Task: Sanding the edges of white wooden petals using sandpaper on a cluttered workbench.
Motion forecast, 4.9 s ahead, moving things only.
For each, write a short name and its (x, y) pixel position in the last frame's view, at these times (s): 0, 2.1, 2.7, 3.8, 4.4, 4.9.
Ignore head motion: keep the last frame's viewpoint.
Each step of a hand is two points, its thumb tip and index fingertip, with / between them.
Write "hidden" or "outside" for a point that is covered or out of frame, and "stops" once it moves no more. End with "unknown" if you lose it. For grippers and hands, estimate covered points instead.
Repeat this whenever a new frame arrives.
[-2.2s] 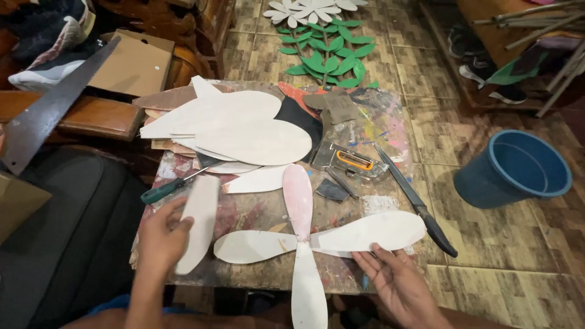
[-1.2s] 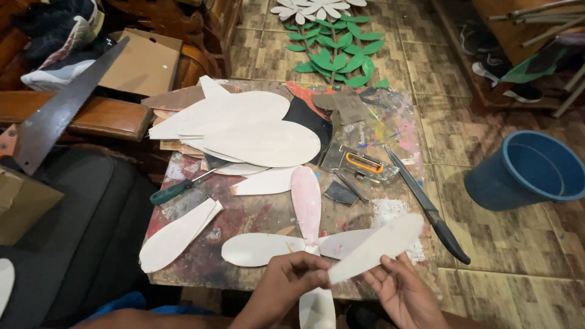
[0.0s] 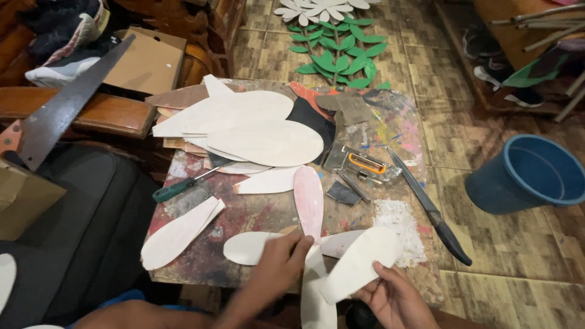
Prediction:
white wooden petal: (363, 263) hidden hidden (403, 247) (394, 249) (399, 253)
white wooden petal: (218, 88) (222, 79) (232, 23) (285, 260) (275, 262) (279, 264)
large oval white wooden petal: (265, 143) (240, 110) (245, 108) stops
large teardrop white wooden petal: (224, 112) (174, 104) (181, 111) stops
left hand: (307, 240)/(301, 254) (222, 83)/(201, 79) (213, 3)/outside (330, 248)/(341, 248) (330, 255)/(334, 248) (335, 256)/(339, 249)

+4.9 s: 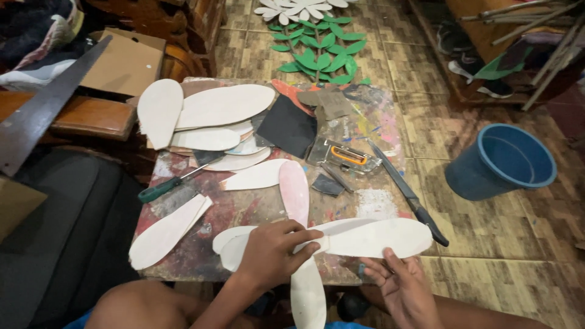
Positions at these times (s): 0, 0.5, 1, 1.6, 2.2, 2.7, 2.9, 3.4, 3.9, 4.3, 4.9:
white wooden petal: (379, 239) (378, 239) (377, 240) (379, 238) (373, 238) (370, 239) (372, 239) (373, 238) (369, 240) stops
left hand: (317, 243)/(321, 237) (322, 256)/(323, 237) (320, 251)/(319, 237) (313, 249)/(312, 236) (315, 252)/(314, 237) (313, 254)/(313, 238) (314, 253)/(314, 238) (309, 246)/(308, 236) (314, 254)/(313, 242) stops
right hand: (387, 250)/(390, 235) (386, 252)/(389, 236) (383, 253)/(385, 243) (388, 249)/(387, 248) (381, 250)/(385, 264) (378, 250)/(376, 251) (380, 249)/(378, 251) (381, 248)/(376, 246) (376, 251)/(383, 262) (377, 252)/(382, 261) (372, 253)/(377, 267)

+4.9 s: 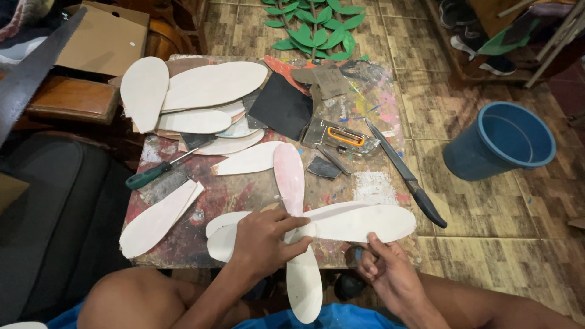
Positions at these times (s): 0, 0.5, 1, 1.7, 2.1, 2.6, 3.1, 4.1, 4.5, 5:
white wooden petal: (364, 224) (363, 225) (352, 238) (188, 126) (180, 122) (144, 118) (111, 125) (309, 184) (330, 191) (326, 190)
white wooden petal: (250, 239) (252, 240) (263, 289) (216, 237) (224, 235) (202, 238) (204, 236) (245, 262) (255, 238) (303, 248)
four-petal wooden flower with a pink petal: (296, 220) (296, 220) (296, 220) (295, 218) (296, 217) (298, 217) (258, 102) (227, 96) stops
small dark sandpaper piece: (324, 167) (324, 167) (324, 167) (324, 167) (324, 167) (324, 167) (324, 167) (341, 176) (389, 228) (366, 244)
left hand: (307, 235)/(307, 221) (307, 238)/(305, 224) (302, 272)/(299, 265) (210, 197)/(199, 199) (209, 192)/(190, 203) (174, 191)/(172, 187) (167, 203)/(173, 201) (278, 220)/(269, 220) (289, 205)/(295, 192) (319, 241)/(316, 220)
right hand: (368, 234)/(373, 248) (368, 235)/(367, 244) (360, 244)/(361, 257) (291, 287)/(313, 246) (287, 288)/(312, 241) (304, 284)/(323, 242) (257, 157)/(273, 121) (338, 195)/(337, 187) (398, 208)/(390, 220) (363, 224)/(360, 233)

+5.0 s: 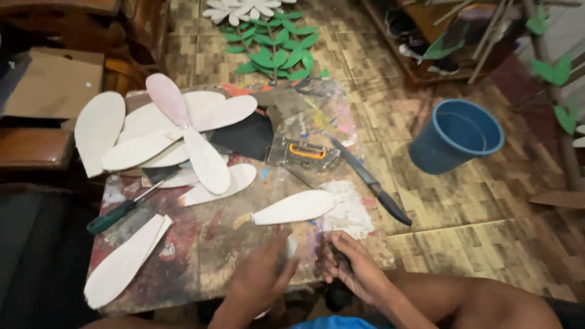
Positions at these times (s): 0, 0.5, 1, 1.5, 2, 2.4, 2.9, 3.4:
white wooden petal: (279, 270) (296, 270) (274, 266) (281, 282) (288, 268) (300, 251) (292, 235) (283, 241)
small dark sandpaper piece: (336, 256) (325, 262) (308, 263) (302, 285) (292, 284) (328, 241) (324, 224) (321, 228)
left hand: (293, 260)/(289, 238) (304, 272)/(312, 240) (283, 269)/(267, 256) (294, 255)/(292, 253) (279, 289)/(281, 243) (276, 275)/(281, 254) (279, 254)/(298, 219) (277, 244)/(276, 245)
right hand: (333, 236)/(331, 246) (330, 244)/(321, 250) (318, 257)/(313, 246) (309, 284)/(306, 283) (301, 275)/(300, 270) (335, 239)/(329, 232) (332, 231)/(321, 212) (325, 240)/(316, 221)

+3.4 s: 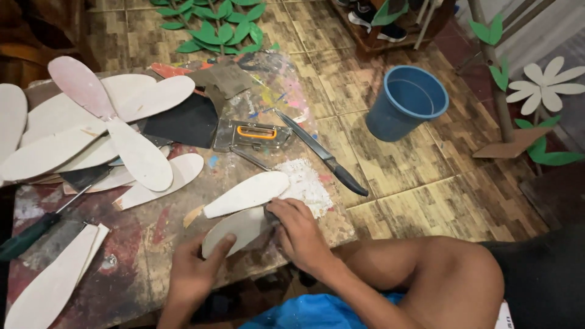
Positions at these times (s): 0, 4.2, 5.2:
white wooden petal: (238, 231) (210, 253) (225, 234)
small dark sandpaper piece: (271, 214) (257, 271) (277, 249)
left hand: (231, 236)/(232, 237) (145, 269)/(139, 279) (206, 251)/(202, 234)
right hand: (281, 223)/(269, 206) (321, 231)/(301, 220) (277, 257)/(277, 242)

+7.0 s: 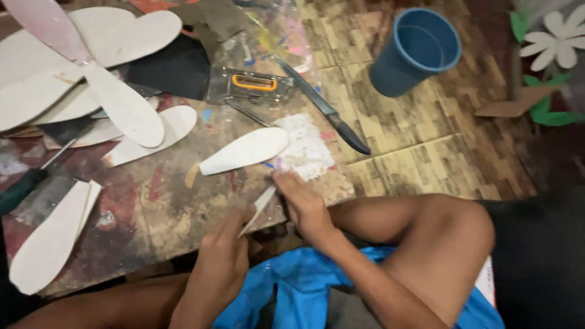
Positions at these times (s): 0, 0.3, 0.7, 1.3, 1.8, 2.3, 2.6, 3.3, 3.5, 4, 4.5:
white wooden petal: (259, 210) (258, 213) (261, 213) (277, 200) (276, 199) (276, 196) (283, 192) (304, 202) (307, 200) (282, 200) (271, 227)
small dark sandpaper piece: (277, 181) (272, 179) (266, 184) (277, 182) (285, 186) (278, 177) (289, 175) (298, 166) (301, 165) (295, 180) (276, 186)
left hand: (242, 235)/(254, 208) (242, 238)/(258, 215) (263, 237)/(261, 197) (280, 219)/(273, 187) (276, 209)/(275, 183) (274, 201)/(269, 209) (287, 195)/(283, 182) (353, 231)/(296, 165) (340, 219)/(305, 167) (283, 202)/(294, 213) (275, 210)/(280, 223)
right hand: (286, 196)/(276, 180) (283, 193)/(272, 176) (279, 200)/(269, 182) (286, 188)/(274, 174) (295, 190)/(280, 174) (309, 191)/(285, 173) (308, 185)/(292, 167) (295, 178)/(288, 171) (298, 178)/(294, 172) (302, 185)/(292, 171) (290, 193)/(273, 174)

